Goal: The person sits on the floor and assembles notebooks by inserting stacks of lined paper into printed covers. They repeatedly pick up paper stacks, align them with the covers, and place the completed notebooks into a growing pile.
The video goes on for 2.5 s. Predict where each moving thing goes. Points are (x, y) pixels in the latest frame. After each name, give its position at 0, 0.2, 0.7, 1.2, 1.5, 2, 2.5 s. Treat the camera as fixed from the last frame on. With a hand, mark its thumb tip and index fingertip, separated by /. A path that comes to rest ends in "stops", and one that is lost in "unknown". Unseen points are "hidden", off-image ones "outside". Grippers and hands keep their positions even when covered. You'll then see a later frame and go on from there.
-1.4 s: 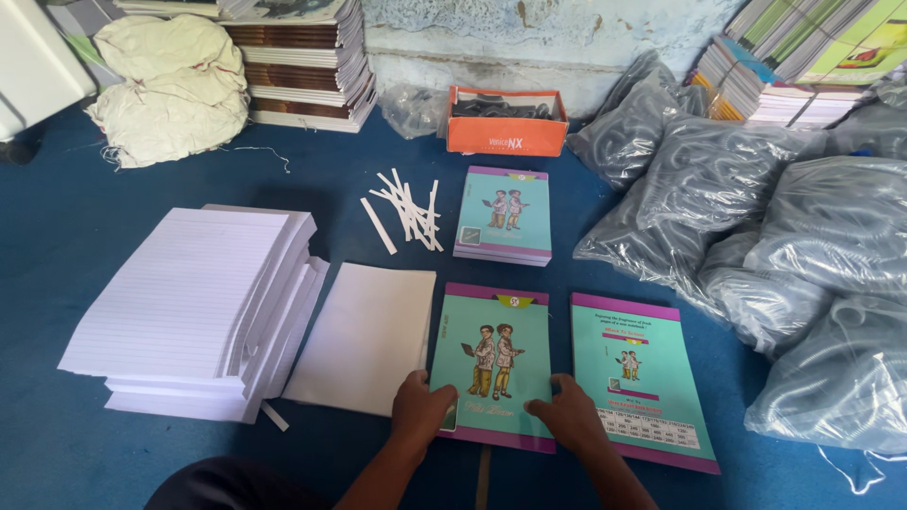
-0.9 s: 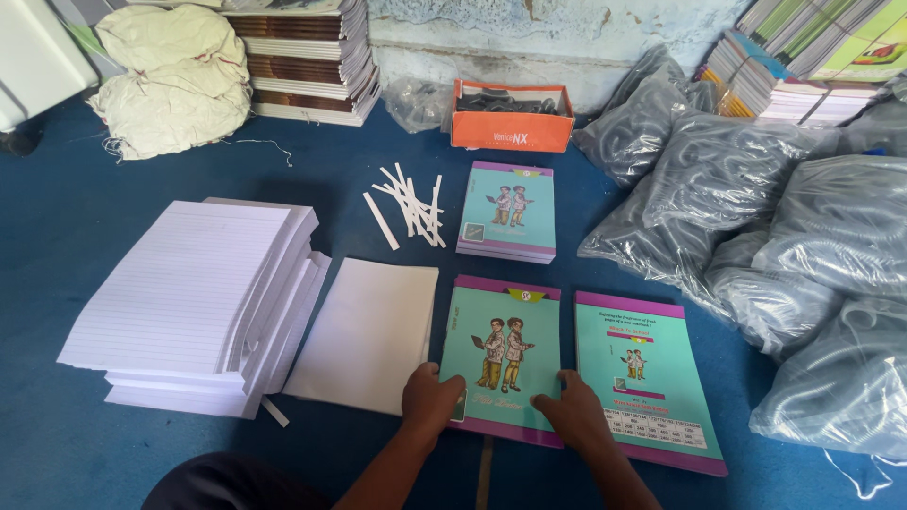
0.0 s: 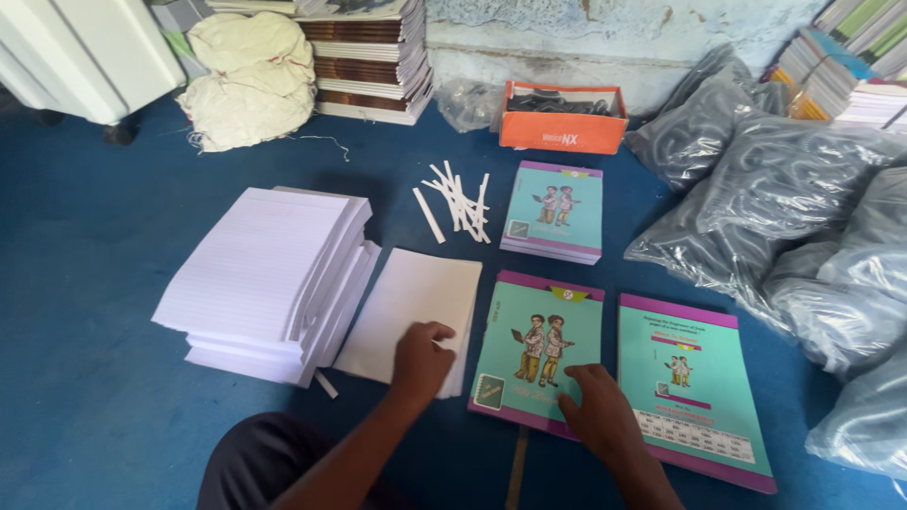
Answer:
left hand: (445, 351)/(449, 333) (400, 341)/(409, 320) (308, 321)/(276, 286) (301, 331)/(266, 286) (296, 331)/(266, 286) (287, 326)/(263, 282) (286, 326)/(263, 281)

